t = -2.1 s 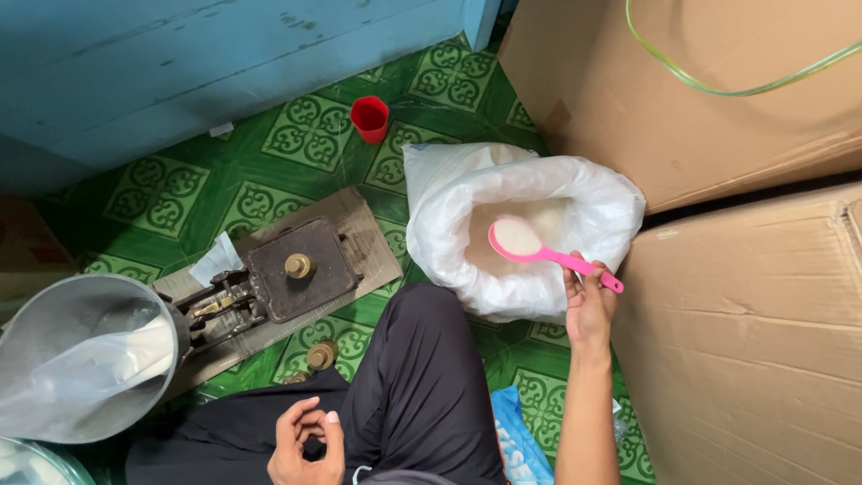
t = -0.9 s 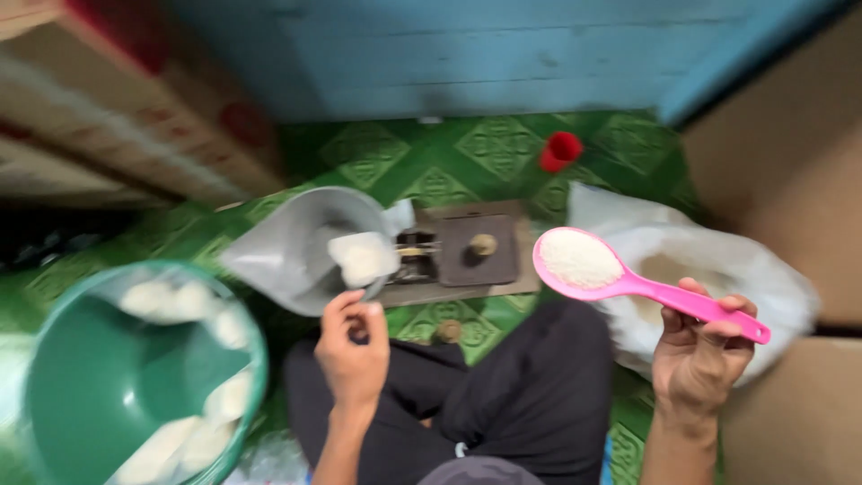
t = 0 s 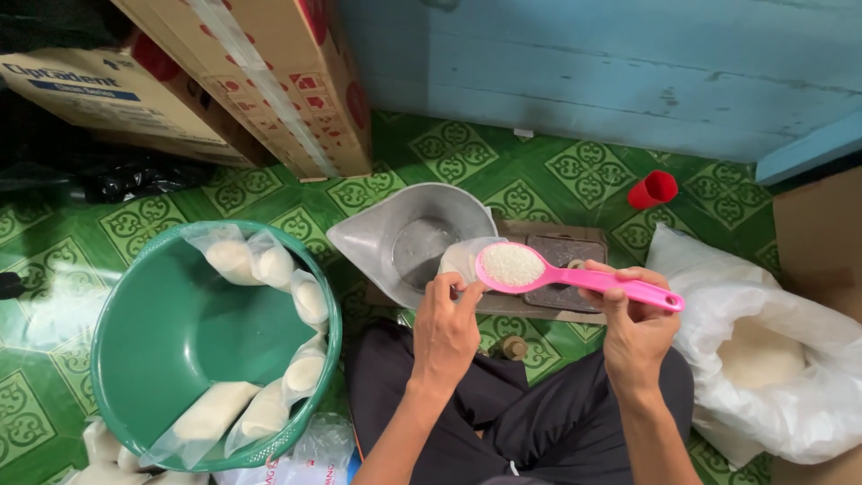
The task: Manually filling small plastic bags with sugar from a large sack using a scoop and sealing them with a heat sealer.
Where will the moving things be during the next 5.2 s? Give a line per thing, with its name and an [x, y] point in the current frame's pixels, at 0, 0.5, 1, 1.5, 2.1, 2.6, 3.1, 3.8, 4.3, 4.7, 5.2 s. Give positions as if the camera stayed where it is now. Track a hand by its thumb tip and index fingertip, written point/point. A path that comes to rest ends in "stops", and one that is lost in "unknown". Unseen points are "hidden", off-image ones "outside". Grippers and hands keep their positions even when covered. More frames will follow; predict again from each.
pink plastic scoop: [555, 275] [502, 295] [733, 315] [792, 363] [752, 351] [743, 352] [777, 377] [756, 382] [789, 380] [819, 374] [682, 305]
left hand: [474, 292]/[485, 289] [474, 290]/[480, 292] [479, 311]/[485, 296] [545, 378]/[550, 360] [560, 386]/[565, 372] [564, 385]/[571, 371] [558, 388]/[563, 373] [554, 387]/[558, 372] [549, 387]/[553, 371] [546, 383]/[554, 364] [501, 318]/[502, 299]
right hand: [618, 287]/[622, 274] [492, 319]/[504, 304] [847, 367]/[841, 354] [825, 393]/[827, 385] [792, 363]/[779, 357] [777, 359]/[762, 355] [847, 418]/[830, 409] [829, 421]/[809, 414] [857, 432]/[840, 422] outside [799, 323]/[776, 317]

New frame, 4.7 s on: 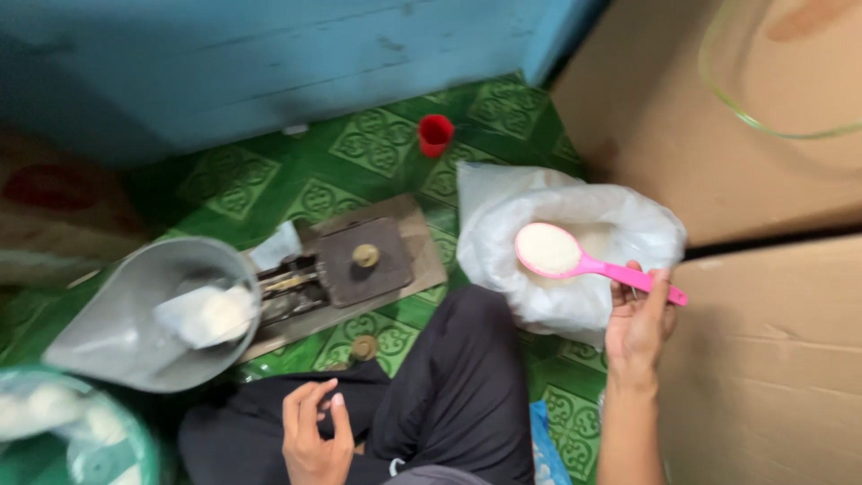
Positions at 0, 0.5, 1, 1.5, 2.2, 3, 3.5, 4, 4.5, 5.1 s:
pink plastic scoop: [587, 264] [405, 277] [307, 291] [261, 297] [202, 356] [614, 268] [564, 235] [568, 259] [577, 273] [594, 266]
left hand: [339, 404]/[335, 383] [202, 392]/[186, 375] [187, 366]/[197, 362] [192, 365]/[203, 363] [179, 372]/[186, 360] [364, 403]/[356, 381] [391, 383]/[388, 364] [392, 386]/[388, 368] [391, 389]/[388, 375] [383, 390]/[380, 376]
right hand: [665, 276]/[650, 272] [486, 256]/[472, 256] [363, 249]/[357, 257] [302, 256]/[306, 264] [216, 370]/[235, 367] [653, 290]/[657, 280] [594, 264]/[577, 239] [588, 271]/[585, 263] [602, 288]/[605, 285] [606, 291]/[614, 280]

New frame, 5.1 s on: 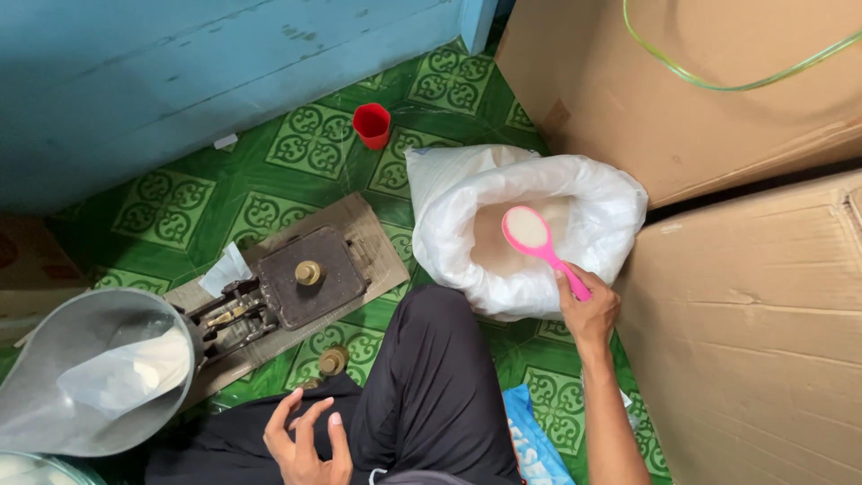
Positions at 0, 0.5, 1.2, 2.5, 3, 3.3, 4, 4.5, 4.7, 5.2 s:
pink plastic scoop: [545, 252] [491, 270] [176, 405] [138, 415] [558, 257] [524, 210] [530, 243] [541, 261] stops
left hand: [337, 422]/[332, 408] [282, 435]/[271, 421] [122, 433]/[100, 416] [122, 461]/[96, 453] [352, 446]/[338, 431] [378, 425]/[367, 411] [369, 422]/[360, 408] [363, 423]/[353, 412] [361, 425]/[350, 413] [328, 432]/[311, 420]
right hand: [560, 277]/[567, 264] [523, 294]/[530, 275] [211, 408]/[208, 383] [195, 439]/[166, 421] [581, 278]/[585, 266] [553, 227]/[543, 219] [558, 252]/[555, 246] [565, 269]/[567, 265] [561, 273]/[566, 262] [562, 281]/[571, 266]

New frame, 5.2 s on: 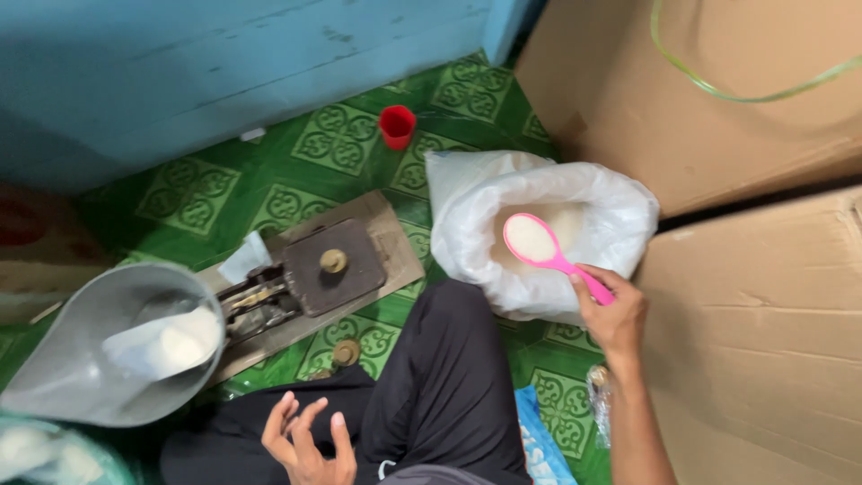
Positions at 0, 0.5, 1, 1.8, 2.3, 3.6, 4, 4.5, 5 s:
pink plastic scoop: [558, 261] [393, 308] [234, 361] [164, 386] [421, 309] [548, 253] [557, 263] [569, 258] [523, 262]
left hand: [339, 418]/[323, 405] [212, 422]/[176, 409] [184, 410]/[172, 391] [160, 405]/[169, 404] [213, 444]/[198, 433] [378, 418]/[375, 407] [378, 420]/[376, 408] [361, 426]/[359, 413] [284, 423]/[273, 409]
right hand: [574, 281]/[583, 267] [424, 318]/[427, 293] [262, 361]/[257, 336] [183, 390]/[177, 385] [448, 332]/[449, 303] [566, 264]/[568, 258] [574, 273]/[577, 268] [581, 276]/[588, 266] [545, 279]/[555, 262]

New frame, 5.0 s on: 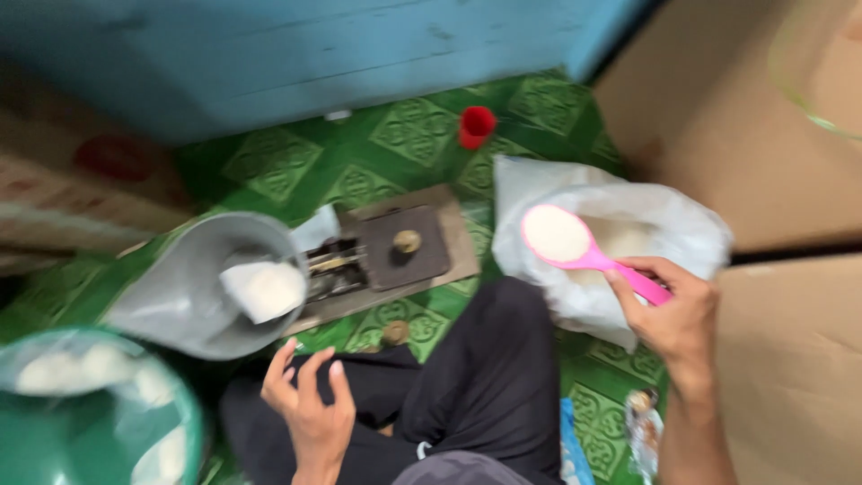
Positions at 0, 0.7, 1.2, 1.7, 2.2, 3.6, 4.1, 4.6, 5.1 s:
pink plastic scoop: [594, 257] [343, 302] [301, 294] [284, 294] [257, 315] [590, 245] [619, 283] [621, 279] [626, 268]
left hand: [338, 371]/[332, 355] [267, 344]/[260, 323] [264, 344]/[261, 324] [241, 343]/[258, 336] [251, 344]/[241, 325] [454, 385]/[459, 380] [455, 387]/[459, 381] [449, 389]/[453, 380] [429, 391]/[432, 382]
right hand: [614, 276]/[627, 262] [371, 312]/[368, 287] [324, 299]/[326, 275] [304, 304]/[307, 287] [281, 329]/[275, 311] [610, 265]/[597, 253] [640, 292]/[638, 290] [637, 290]/[639, 285] [640, 283]/[646, 277]

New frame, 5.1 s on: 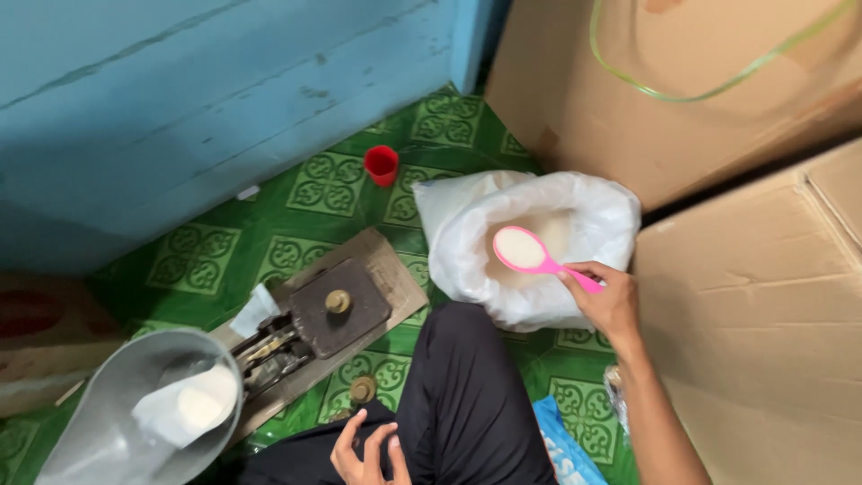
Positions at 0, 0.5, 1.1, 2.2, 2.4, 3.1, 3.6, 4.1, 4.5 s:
pink plastic scoop: [548, 265] [431, 309] [238, 398] [159, 440] [179, 430] [572, 275] [530, 251] [557, 273] [557, 275]
left hand: [397, 443]/[398, 433] [271, 458]/[266, 445] [192, 457]/[176, 446] [166, 467]/[174, 458] [184, 481]/[166, 471] [405, 464]/[403, 444] [409, 451]/[408, 435] [403, 450]/[402, 433] [401, 456]/[399, 440]
right hand: [564, 277]/[569, 268] [455, 317]/[459, 299] [257, 402]/[259, 374] [175, 446]/[177, 438] [208, 441]/[186, 422] [589, 293]/[589, 279] [550, 264]/[540, 260] [576, 281]/[576, 275] [577, 283]/[577, 278]

